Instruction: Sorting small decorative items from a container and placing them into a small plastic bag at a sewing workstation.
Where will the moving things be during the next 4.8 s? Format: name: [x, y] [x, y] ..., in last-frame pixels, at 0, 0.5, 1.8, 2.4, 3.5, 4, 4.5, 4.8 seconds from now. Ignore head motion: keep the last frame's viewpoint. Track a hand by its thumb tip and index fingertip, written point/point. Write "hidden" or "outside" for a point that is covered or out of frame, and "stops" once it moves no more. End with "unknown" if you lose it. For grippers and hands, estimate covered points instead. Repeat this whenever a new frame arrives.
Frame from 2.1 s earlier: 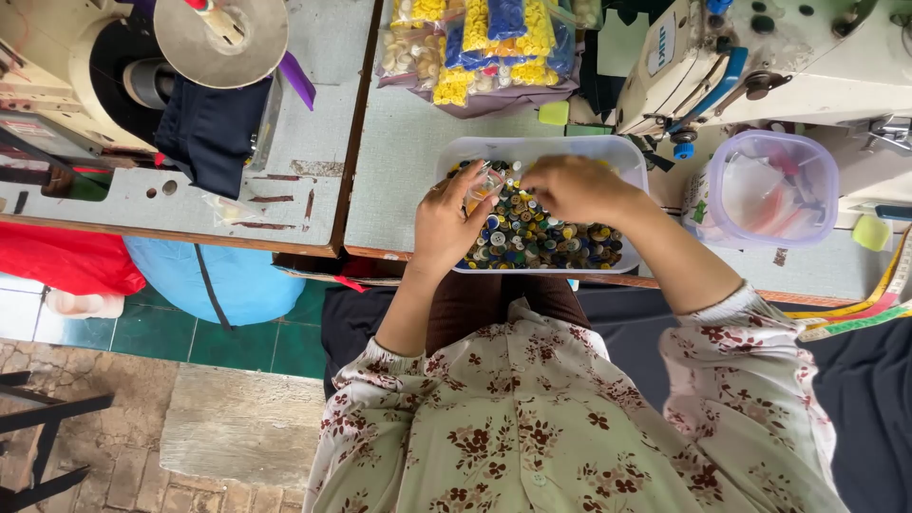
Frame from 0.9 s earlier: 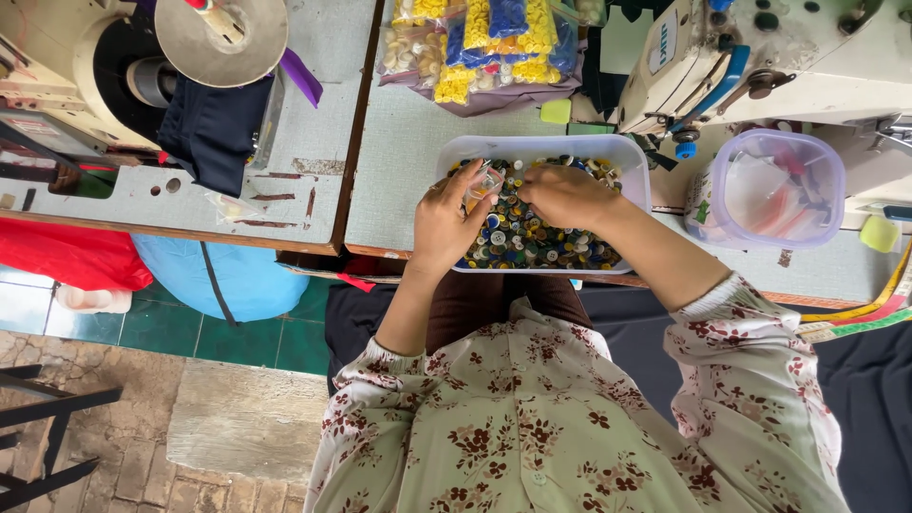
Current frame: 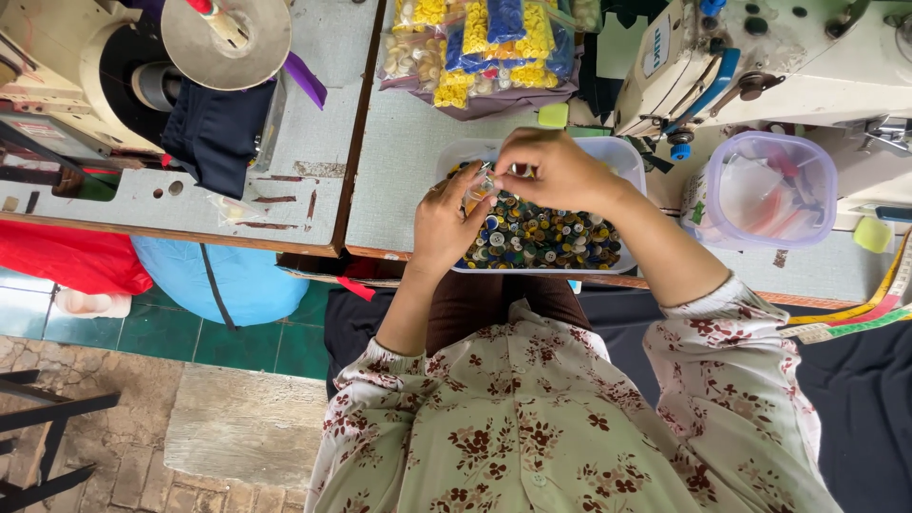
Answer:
small clear plastic bag: [480, 188] [483, 188] [483, 189] [484, 189] [496, 197] [500, 203] [496, 205] [491, 200]
left hand: [492, 200]/[481, 165] [494, 199]/[482, 164] [495, 199]/[483, 165] [495, 200]/[483, 164] [495, 209]/[482, 152] [512, 221]/[492, 163] [508, 223]/[502, 186] [502, 215]/[495, 175]
right hand: [500, 175]/[495, 177] [525, 212]/[519, 213] [547, 188]/[534, 189] [535, 191]/[529, 185] [506, 200]/[497, 196] [511, 199]/[508, 209] [545, 184]/[532, 187] [541, 200]/[541, 200]

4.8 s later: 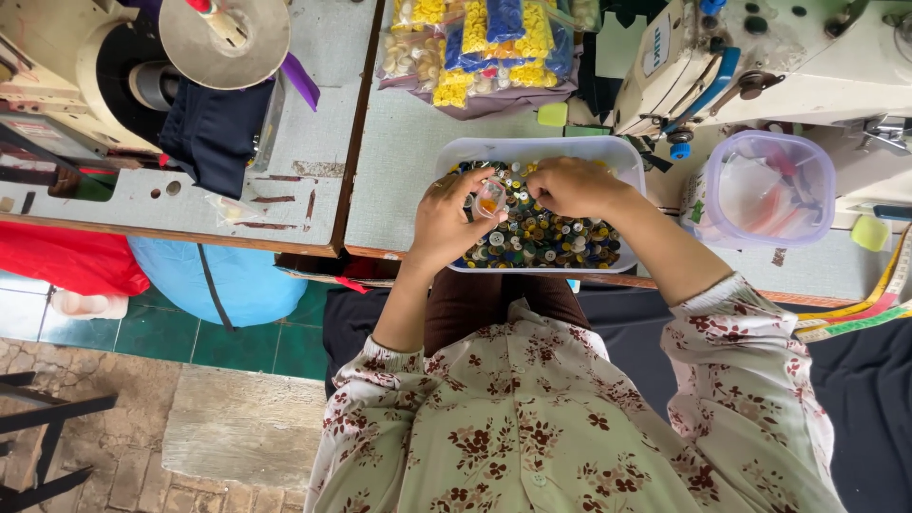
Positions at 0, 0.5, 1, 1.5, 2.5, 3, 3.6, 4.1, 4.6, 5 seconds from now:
right hand: [538, 199]/[538, 199] [527, 191]/[524, 196] [516, 181]/[518, 182] [495, 209]/[499, 221] [539, 203]/[539, 202] [540, 223]/[527, 224] [507, 197]/[494, 204] [545, 222]/[543, 218] [580, 194]/[575, 204] [560, 201]/[558, 204]

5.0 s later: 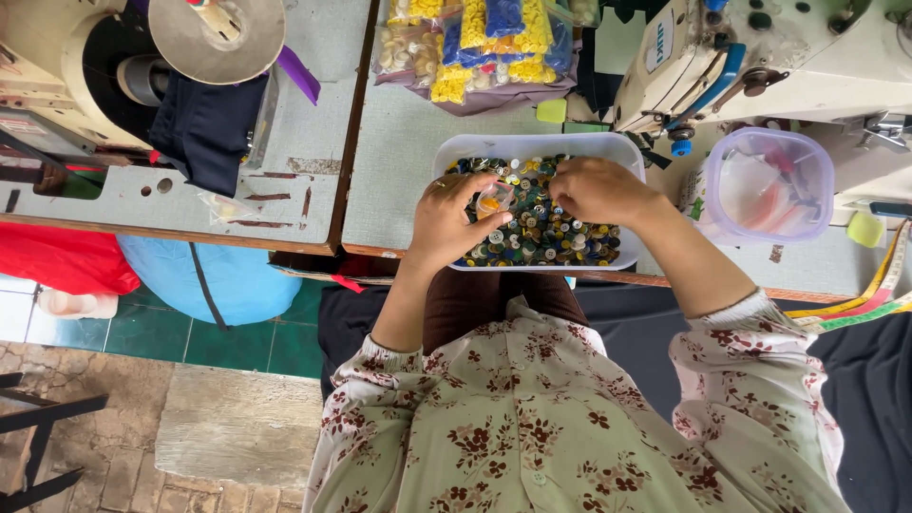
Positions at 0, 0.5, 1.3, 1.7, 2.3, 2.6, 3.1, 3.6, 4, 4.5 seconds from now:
right hand: [559, 198]/[556, 201] [506, 204]/[495, 209] [535, 170]/[530, 172] [524, 176]/[522, 173] [536, 173]/[524, 174] [520, 184]/[521, 187] [514, 168]/[505, 174] [533, 177]/[522, 181] [524, 198]/[524, 195] [527, 173]/[513, 182]

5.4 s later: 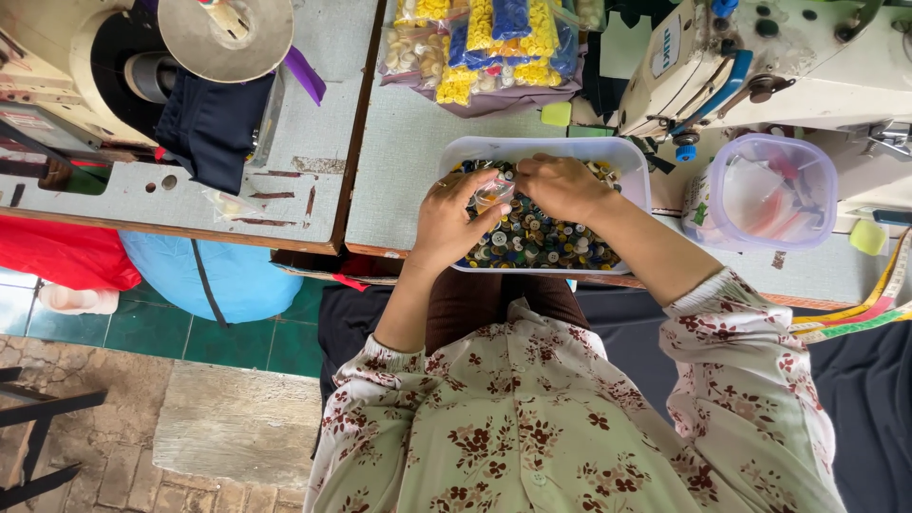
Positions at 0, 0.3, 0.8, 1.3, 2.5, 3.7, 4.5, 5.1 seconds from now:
right hand: [525, 189]/[524, 190] [528, 189]/[527, 190] [489, 218]/[501, 218] [529, 199]/[521, 199] [515, 182]/[511, 179] [514, 157]/[506, 158] [513, 191]/[508, 187] [510, 193]/[504, 186]

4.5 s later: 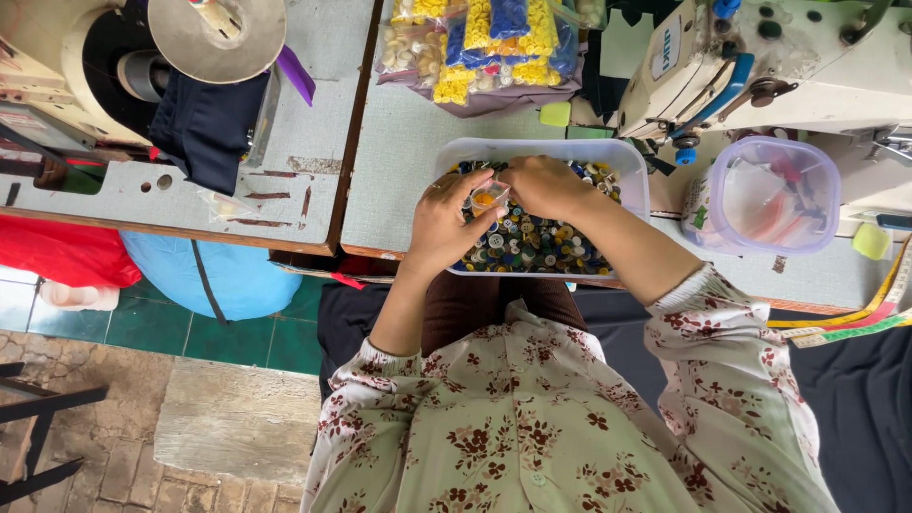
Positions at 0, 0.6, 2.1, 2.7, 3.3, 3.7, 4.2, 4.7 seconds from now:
right hand: [512, 193]/[506, 189] [509, 194]/[503, 187] [535, 183]/[529, 187] [536, 183]/[530, 186] [531, 163]/[519, 166] [499, 185]/[475, 192] [515, 198]/[515, 201] [526, 190]/[519, 193]

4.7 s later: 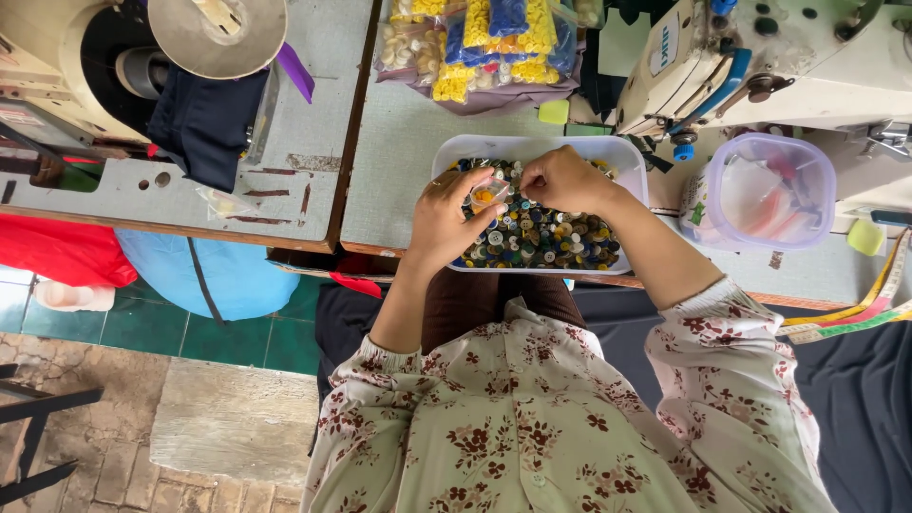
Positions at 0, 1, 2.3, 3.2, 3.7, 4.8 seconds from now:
right hand: [525, 187]/[517, 191] [523, 176]/[518, 178] [546, 201]/[542, 206] [570, 225]/[566, 223] [502, 191]/[482, 199] [556, 230]/[554, 231]

